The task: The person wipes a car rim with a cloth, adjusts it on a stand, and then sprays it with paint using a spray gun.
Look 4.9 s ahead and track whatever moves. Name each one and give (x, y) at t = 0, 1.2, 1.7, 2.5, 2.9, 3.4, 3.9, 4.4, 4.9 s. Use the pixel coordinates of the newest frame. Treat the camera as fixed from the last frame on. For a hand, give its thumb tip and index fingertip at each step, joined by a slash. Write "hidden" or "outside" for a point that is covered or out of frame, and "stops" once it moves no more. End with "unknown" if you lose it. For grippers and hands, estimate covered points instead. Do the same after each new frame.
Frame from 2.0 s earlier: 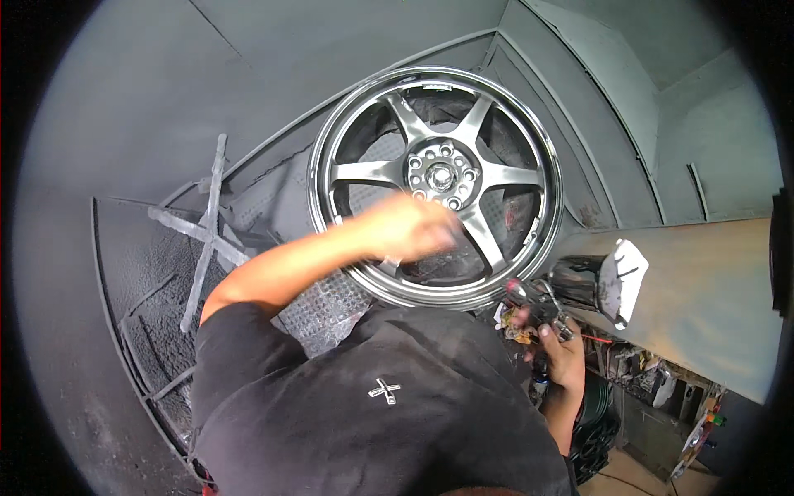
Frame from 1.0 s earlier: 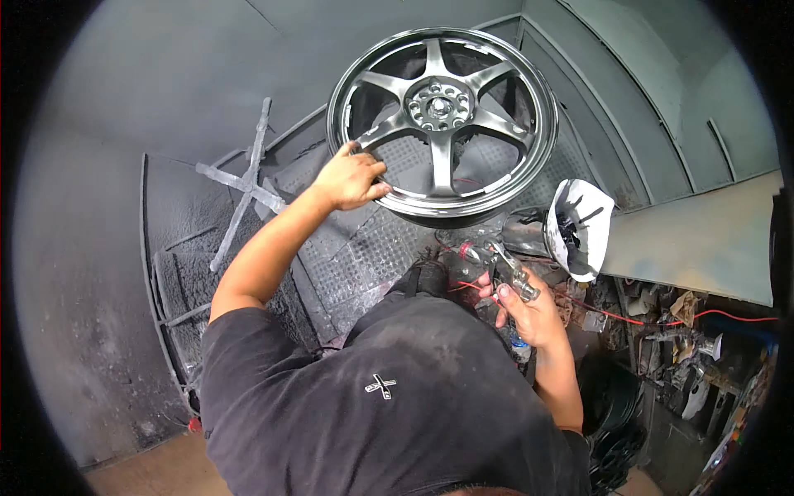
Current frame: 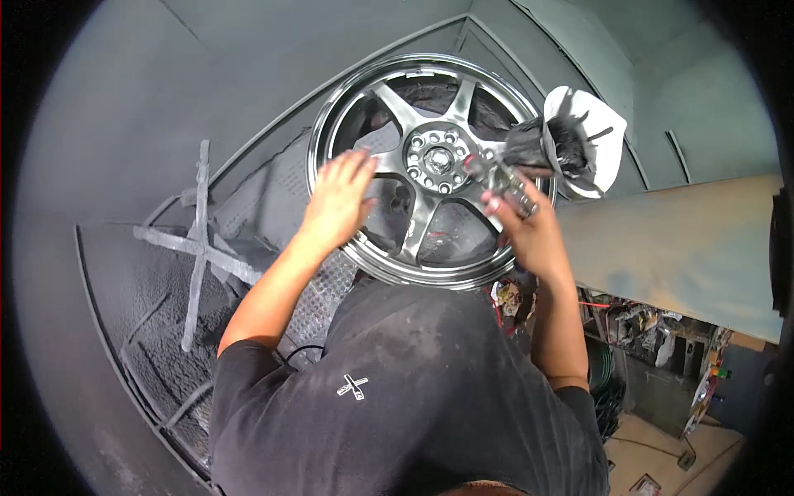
paint spray gun with cup: (524, 167) (599, 342) (590, 375) (619, 327) (623, 317) (621, 325) (612, 325) stops
left hand: (374, 199)/(375, 165) (534, 388)/(536, 380) (529, 405)/(522, 398) (330, 207)/(339, 209) (341, 186)/(344, 185) (374, 253)/(380, 258) (385, 263)/(385, 264) (351, 231)/(356, 230) (375, 250)/(383, 251)
right hand: (489, 204)/(500, 171) (569, 351)/(574, 333) (566, 388)/(562, 371) (572, 348)/(573, 327) (573, 343)/(581, 324) (570, 359)/(590, 319) (564, 357)/(579, 320) (561, 368)/(581, 318) (568, 361)/(591, 317)

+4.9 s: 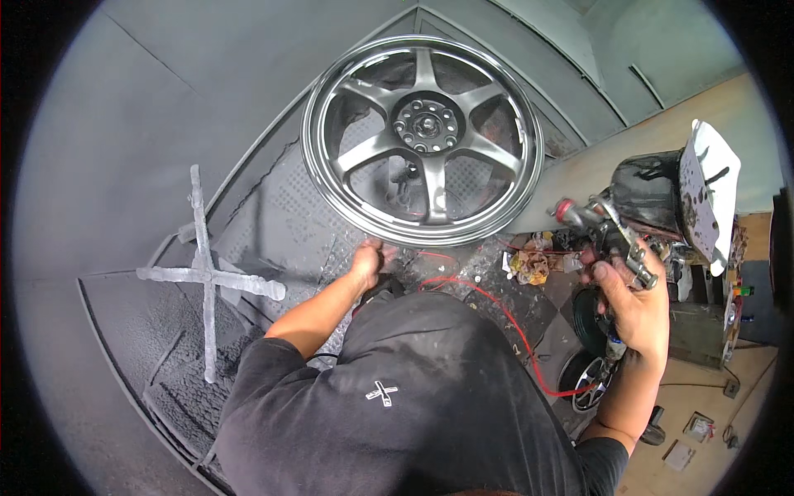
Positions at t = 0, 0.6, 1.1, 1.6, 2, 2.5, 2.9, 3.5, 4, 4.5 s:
paint spray gun with cup: (627, 219) (642, 224) (670, 223) (654, 243) (668, 246) (662, 249) (659, 263) (662, 266) (653, 269) (646, 277)
left hand: (380, 237)/(387, 237) (408, 249)/(415, 252) (401, 247)/(407, 252) (346, 226)/(352, 227) (341, 220)/(347, 220) (350, 223)/(356, 222) (333, 212)/(341, 209) (340, 217)/(347, 216) (367, 239)/(377, 239) (329, 208)/(334, 210)
right hand: (598, 262)/(605, 218) (609, 261)/(609, 235) (635, 245)/(635, 234) (620, 279)/(622, 253) (631, 269)/(635, 248) (626, 275)/(630, 251) (624, 292)/(626, 273) (626, 289)/(634, 259) (617, 293)/(630, 259) (606, 309)/(618, 273)

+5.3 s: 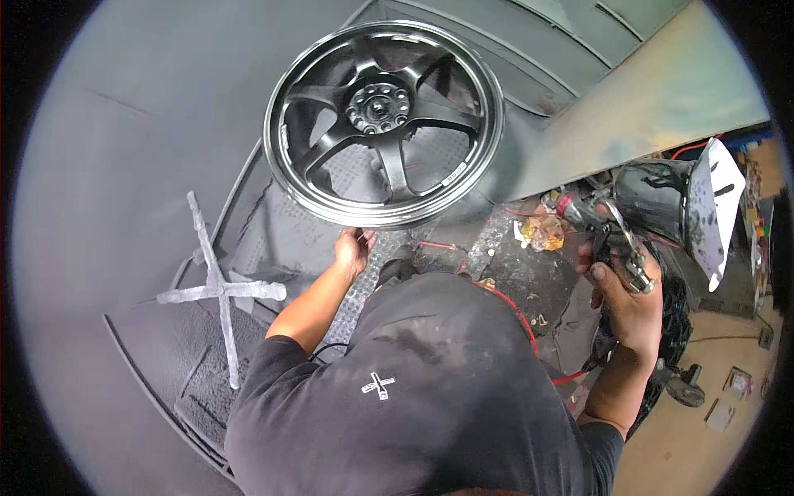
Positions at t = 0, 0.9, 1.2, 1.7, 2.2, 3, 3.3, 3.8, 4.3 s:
six-spoke alloy car rim: (382, 118) (382, 118) (382, 119) (379, 119) (382, 118) (378, 113) (375, 113) (377, 116) (396, 128)
paint spray gun with cup: (630, 226) (611, 264) (623, 248) (613, 281) (610, 300) (652, 272) (646, 259) (620, 208) (537, 29)
left hand: (354, 224)/(361, 221) (377, 232)/(379, 229) (384, 236)/(387, 235) (370, 228)/(375, 228) (335, 218)/(342, 215) (397, 226)/(402, 224) (389, 226)/(394, 224) (361, 225)/(368, 221) (316, 192)/(320, 188)
right hand: (593, 269)/(596, 227) (584, 314)/(583, 270) (586, 302)/(587, 257) (573, 333)/(580, 283) (571, 350)/(574, 298) (614, 309)/(620, 279) (613, 296)/(618, 262) (598, 278)/(586, 210) (510, 77)/(504, 69)

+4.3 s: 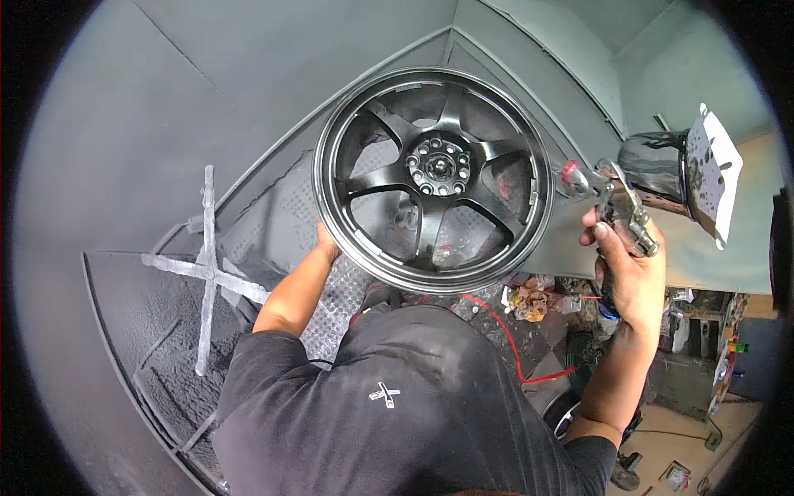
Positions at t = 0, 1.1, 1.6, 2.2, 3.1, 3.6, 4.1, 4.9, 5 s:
six-spoke alloy car rim: (435, 175) (433, 178) (440, 181) (439, 183) (441, 179) (438, 180) (437, 174) (455, 196) (448, 196)
paint spray gun with cup: (635, 192) (621, 215) (614, 205) (609, 221) (589, 211) (622, 201) (646, 158) (637, 259) (622, 263)
left hand: (337, 210)/(343, 208) (370, 268)/(375, 267) (386, 271)/(394, 272) (400, 284)/(405, 282) (395, 278)/(396, 274) (378, 278)/(380, 272) (338, 212)/(341, 208) (446, 304)/(446, 303) (444, 302)/(443, 300)
right hand: (595, 224)/(592, 211) (581, 263)/(582, 237) (575, 243)/(582, 209) (573, 272)/(576, 217) (554, 261)/(555, 210) (587, 235)/(589, 206) (618, 195)/(617, 181) (626, 309)/(617, 274) (614, 316)/(601, 279)

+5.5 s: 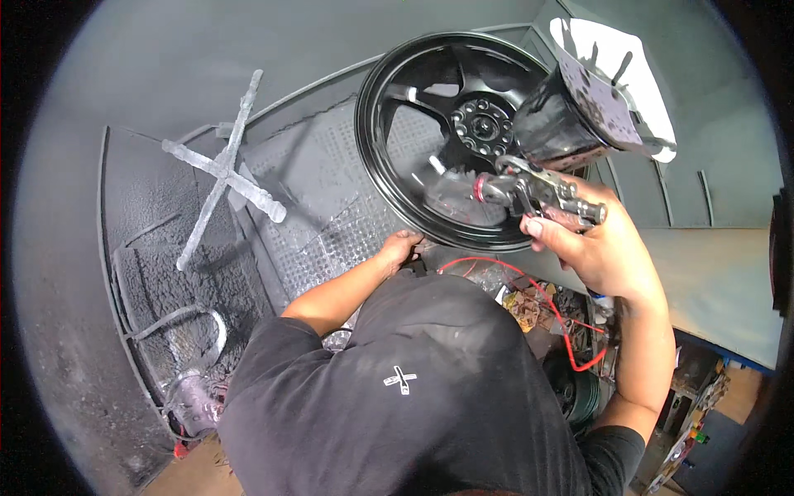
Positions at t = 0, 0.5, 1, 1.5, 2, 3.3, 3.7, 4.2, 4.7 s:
paint spray gun with cup: (555, 167) (559, 85) (688, 169) (689, 210) (694, 213) (665, 308) (643, 325) (620, 314) (613, 302)
left hand: (423, 237)/(423, 240) (413, 228)/(414, 234) (412, 233)/(417, 235) (376, 211)/(380, 219) (366, 127)/(371, 127) (436, 284)/(436, 284) (440, 289)/(438, 289) (435, 280)/(433, 280) (424, 273)/(425, 274)
right hand: (530, 230)/(529, 184) (529, 131)/(525, 108) (655, 191)/(655, 183) (657, 240)/(659, 221) (660, 235)/(664, 216) (639, 336)/(646, 324) (618, 359)/(623, 346) (593, 363)/(599, 328) (584, 355)/(584, 313)

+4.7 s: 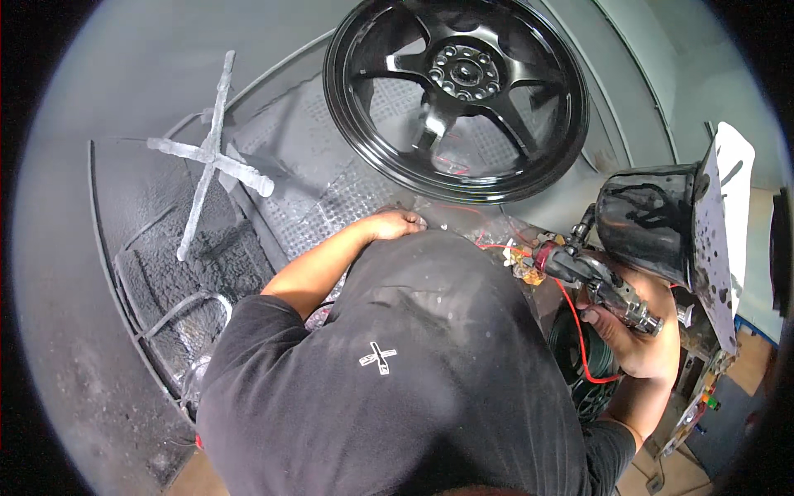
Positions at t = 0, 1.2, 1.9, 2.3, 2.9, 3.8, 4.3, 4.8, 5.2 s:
paint spray gun with cup: (620, 259) (665, 216) (671, 233) (654, 261) (647, 270) (660, 246) (652, 266) (670, 241) (692, 230)
left hand: (422, 230)/(424, 231) (403, 196)/(407, 194) (369, 152)/(375, 153) (386, 179)/(394, 173) (385, 174)/(392, 171) (414, 195)/(416, 194) (391, 172)/(396, 174) (392, 179)/(399, 177) (414, 197)/(419, 197)
right hand: (590, 319)/(587, 271) (626, 259)/(633, 212) (628, 277)/(642, 227) (613, 311)/(629, 250) (599, 326)/(619, 259) (609, 297)/(625, 236) (604, 322)/(625, 252) (618, 288)/(632, 227) (643, 267)/(660, 222)

